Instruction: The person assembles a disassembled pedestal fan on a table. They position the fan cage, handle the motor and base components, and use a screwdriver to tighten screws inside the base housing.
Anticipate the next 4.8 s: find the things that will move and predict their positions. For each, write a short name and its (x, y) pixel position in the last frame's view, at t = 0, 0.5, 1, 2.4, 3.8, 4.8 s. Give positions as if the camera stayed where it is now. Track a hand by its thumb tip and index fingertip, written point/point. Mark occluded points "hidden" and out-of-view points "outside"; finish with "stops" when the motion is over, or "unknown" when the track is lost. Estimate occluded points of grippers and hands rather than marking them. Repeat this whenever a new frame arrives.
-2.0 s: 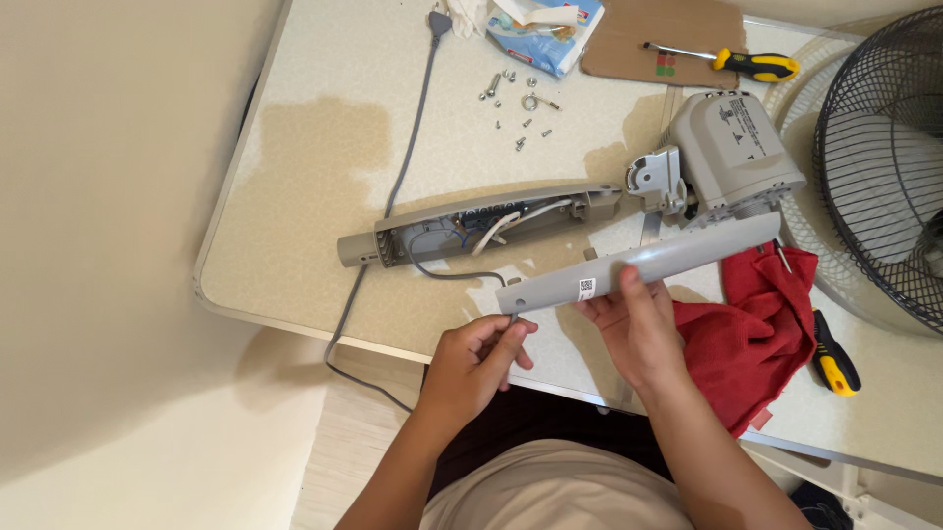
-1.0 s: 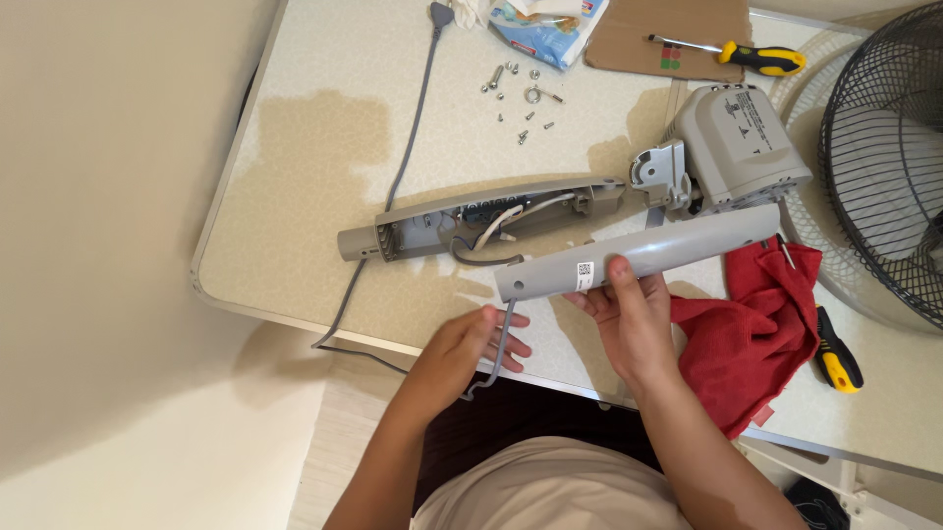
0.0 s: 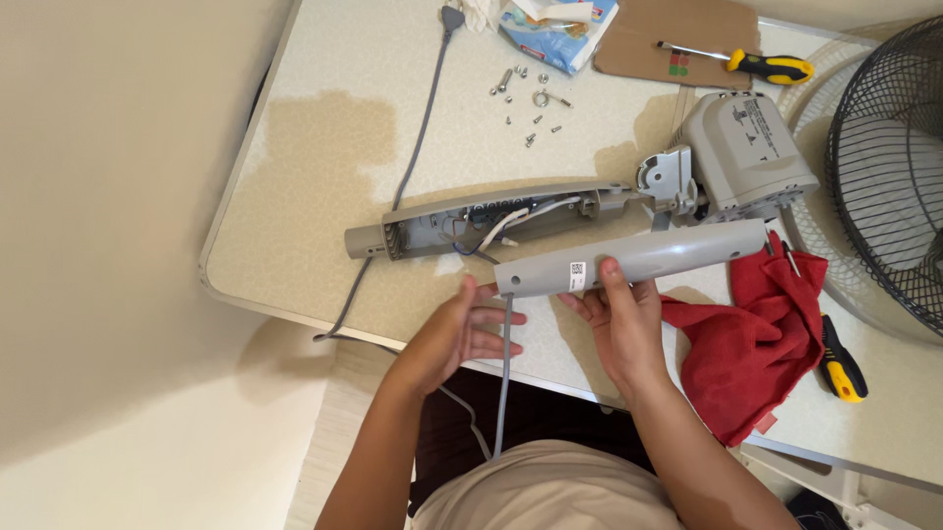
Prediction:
grey plastic housing cover: (631, 259) (621, 262) (593, 252) (524, 251) (532, 294) (499, 278)
grey fan housing with wiring: (491, 221) (491, 221) (491, 221) (491, 221) (491, 221) (472, 206)
grey power cord: (320, 337) (317, 333) (318, 336) (308, 324) (312, 318) (301, 322)
left hand: (464, 278)/(500, 291) (519, 322)/(502, 272) (509, 341)/(443, 275) (450, 268)/(435, 236) (445, 260)/(442, 236) (436, 245)/(433, 219)
right hand: (611, 264)/(601, 259) (603, 266)/(597, 258) (578, 254)/(572, 247) (565, 289)/(571, 268) (610, 298)/(612, 285) (461, 226)/(464, 176)

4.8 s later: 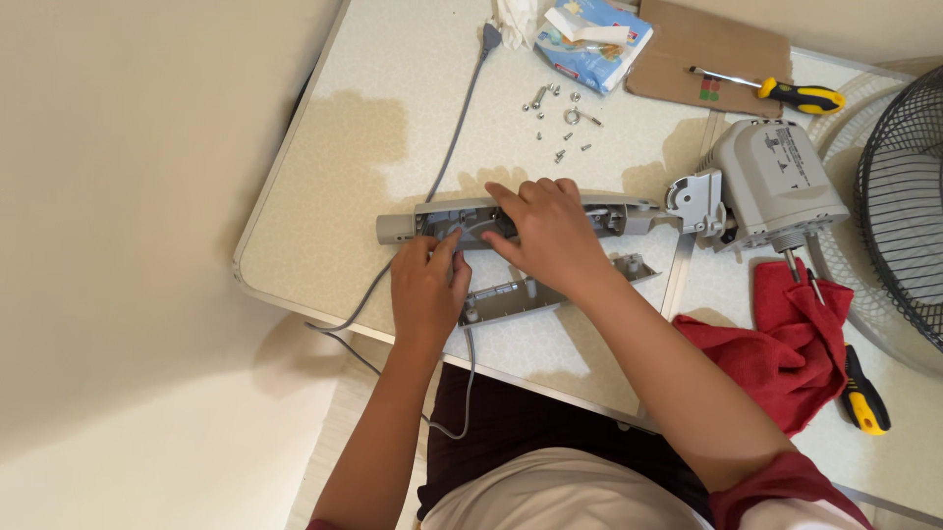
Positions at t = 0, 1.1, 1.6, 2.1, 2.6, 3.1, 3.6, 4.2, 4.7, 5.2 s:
grey fan housing with wiring: (504, 222) (483, 241) stops
left hand: (462, 255)/(460, 229) (434, 232)/(436, 232) (437, 233)/(439, 219) (461, 249)/(448, 223) (463, 247)/(448, 227) stops
right hand: (488, 237)/(493, 187) (481, 245)/(484, 234) (493, 245)/(497, 249) (494, 242)/(497, 247) (497, 243)/(502, 249) (490, 243)/(489, 245) (490, 246)/(495, 251) stops

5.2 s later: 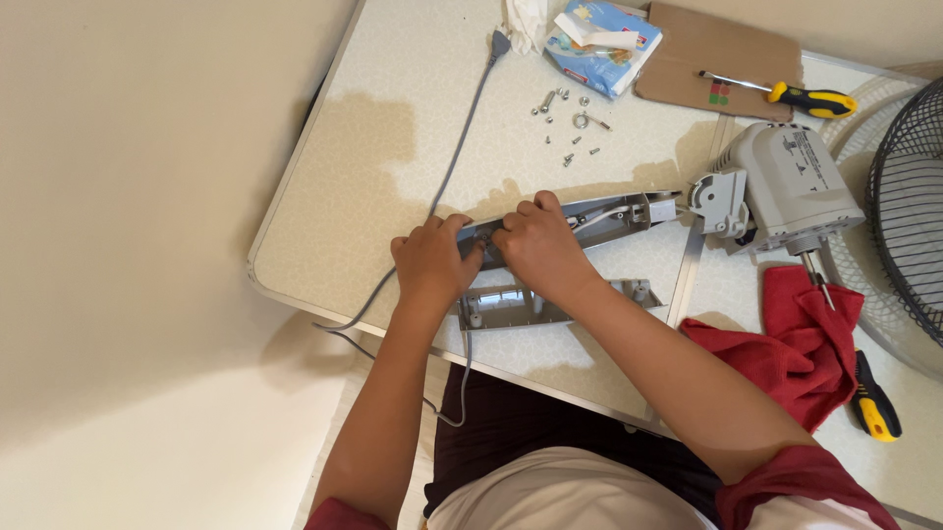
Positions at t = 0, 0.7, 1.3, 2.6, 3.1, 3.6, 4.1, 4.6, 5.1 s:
grey fan housing with wiring: (491, 241) (491, 240) (536, 230) (534, 235) (534, 233) (535, 232) (535, 231) (553, 224) (545, 226)
small white cord clamp: hidden hidden (590, 258) (585, 269) (569, 271) (558, 266) hidden hidden hidden
right hand: (508, 245)/(507, 250) (513, 247)/(498, 223) (596, 256)/(580, 215) (593, 271)/(598, 239) (577, 274)/(598, 226) (559, 278)/(547, 257) (561, 272)/(555, 239) (503, 259)/(501, 223) (494, 252)/(468, 205)

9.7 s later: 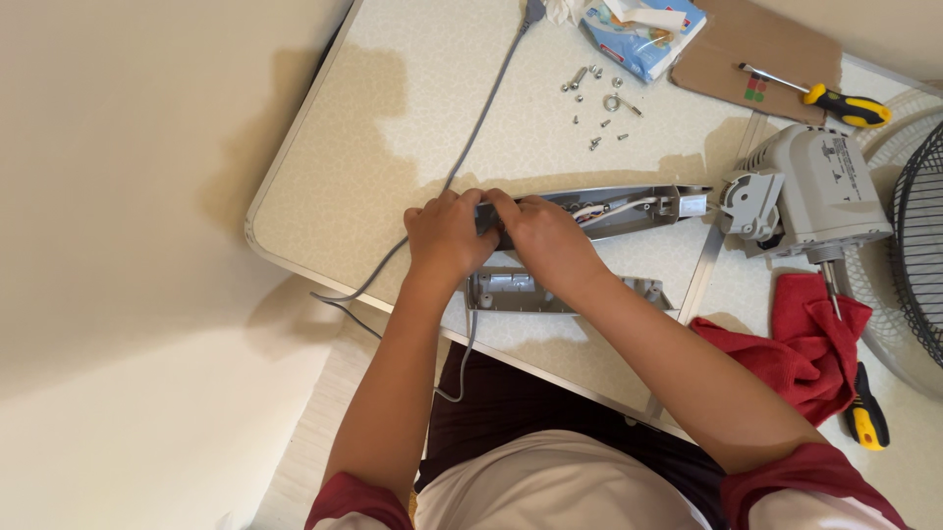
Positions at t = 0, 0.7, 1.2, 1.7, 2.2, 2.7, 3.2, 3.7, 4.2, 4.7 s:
grey fan housing with wiring: (575, 211) (580, 209) (592, 209) (593, 210) (594, 210) (595, 211) (594, 212) (597, 211) (567, 218) (573, 207)
right hand: (521, 233)/(494, 191) (514, 239)/(497, 208) (511, 230)/(512, 228) (509, 231)/(513, 229) (512, 231)/(515, 230) (507, 231)/(517, 230) (505, 230)/(514, 227) (514, 234)/(510, 213) (582, 275)/(586, 251) (659, 300)/(669, 278)

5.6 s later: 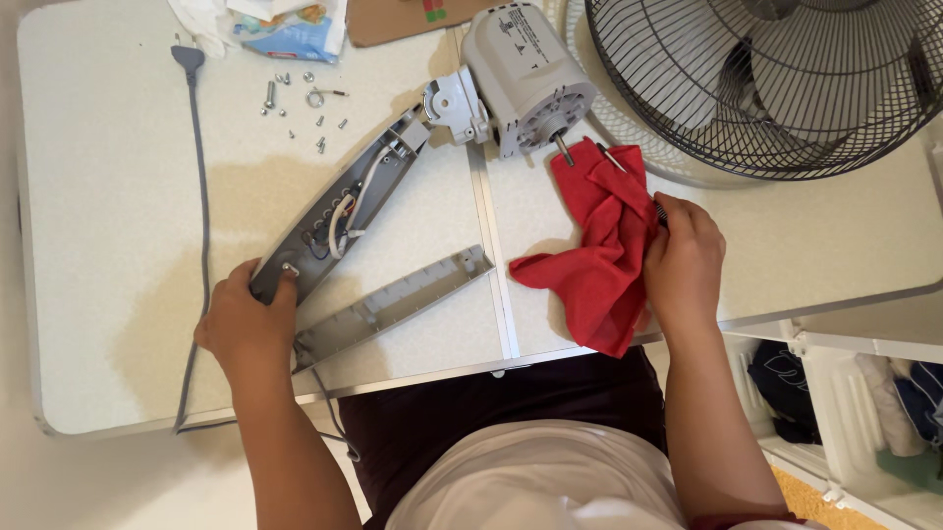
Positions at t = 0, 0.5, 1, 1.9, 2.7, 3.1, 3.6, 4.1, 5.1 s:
black and yellow screwdriver: (660, 215) (626, 217) (442, 273) (378, 310) (375, 303) (364, 309) (374, 312) (376, 311) (366, 303)
right hand: (665, 230)/(661, 195) (622, 233)/(625, 200) (448, 291)/(437, 237) (361, 325)/(358, 293) (356, 319)/(356, 285) (346, 324)/(342, 289) (356, 327)/(347, 293) (359, 327)/(350, 297) (350, 315)/(338, 283)

